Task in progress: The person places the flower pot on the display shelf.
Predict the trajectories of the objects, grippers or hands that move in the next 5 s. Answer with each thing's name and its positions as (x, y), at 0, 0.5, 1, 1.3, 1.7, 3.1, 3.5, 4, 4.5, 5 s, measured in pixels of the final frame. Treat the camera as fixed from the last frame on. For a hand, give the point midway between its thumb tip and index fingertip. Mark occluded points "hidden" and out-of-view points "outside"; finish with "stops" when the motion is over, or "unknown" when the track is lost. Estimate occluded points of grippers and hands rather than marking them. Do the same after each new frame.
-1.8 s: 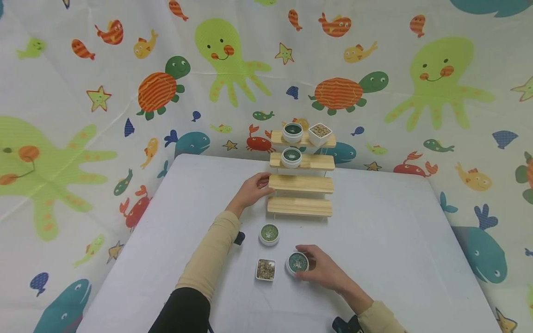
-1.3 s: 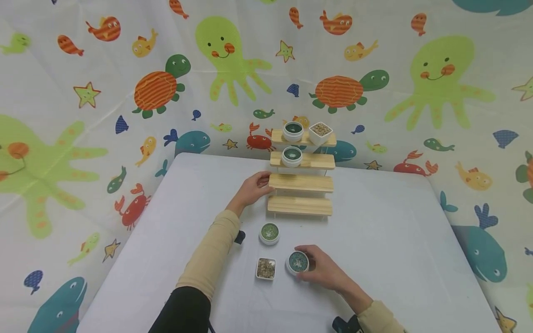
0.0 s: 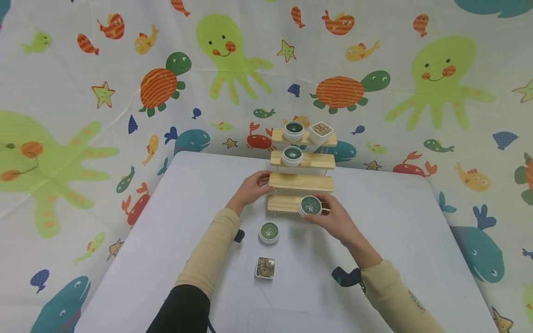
round white pot with dark green succulent: (311, 206) (319, 188) (323, 168) (326, 162) (329, 157) (326, 158) stops
right hand: (303, 206) (313, 185) (318, 167) (322, 161) (325, 156) (323, 157) (322, 156) (327, 161) (331, 173) (321, 188)

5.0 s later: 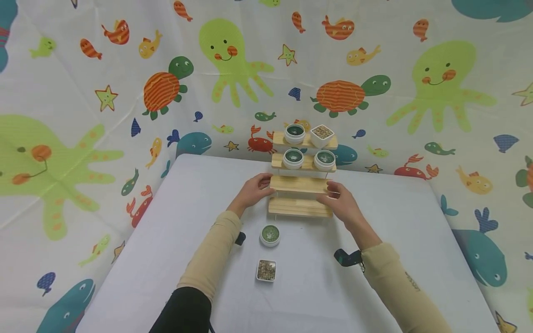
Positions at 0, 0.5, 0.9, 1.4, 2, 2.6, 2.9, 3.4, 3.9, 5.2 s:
round white pot with light green succulent: (270, 235) (270, 235) (270, 235) (270, 235) (270, 235) (270, 235) (269, 230) (270, 230) (270, 231) (280, 211)
right hand: (318, 190) (306, 201) (296, 207) (285, 218) (274, 226) (269, 226) (268, 228) (266, 229) (265, 230) (275, 212)

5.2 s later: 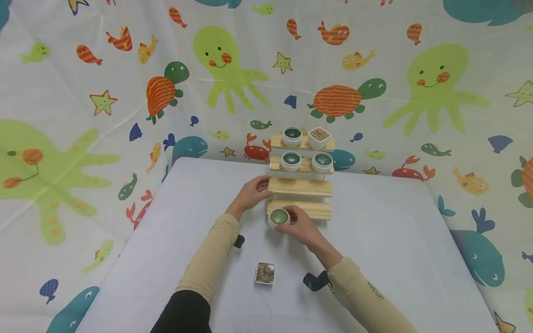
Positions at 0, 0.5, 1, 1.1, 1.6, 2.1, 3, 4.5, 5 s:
round white pot with light green succulent: (279, 218) (283, 208) (287, 200) (288, 198) (291, 190) (293, 185) stops
right hand: (274, 220) (278, 209) (282, 200) (283, 198) (287, 190) (289, 184) (287, 184) (294, 201) (285, 215)

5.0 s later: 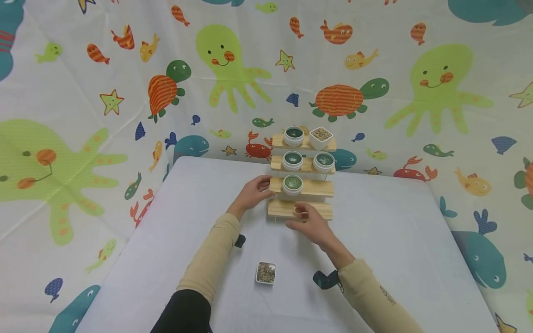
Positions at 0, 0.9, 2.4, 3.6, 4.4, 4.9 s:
square white pot with brown pebbles: (266, 273) (266, 273) (266, 273) (266, 269) (282, 235) (295, 217)
right hand: (286, 215) (276, 238) (262, 271) (259, 273) (276, 237) (290, 217)

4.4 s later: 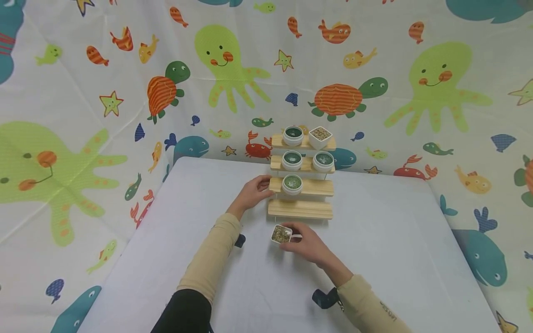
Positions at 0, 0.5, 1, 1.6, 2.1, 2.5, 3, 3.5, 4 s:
square white pot with brown pebbles: (281, 235) (295, 216) (301, 208) (310, 198) (318, 187) stops
right hand: (276, 237) (289, 217) (296, 207) (305, 197) (313, 185) stops

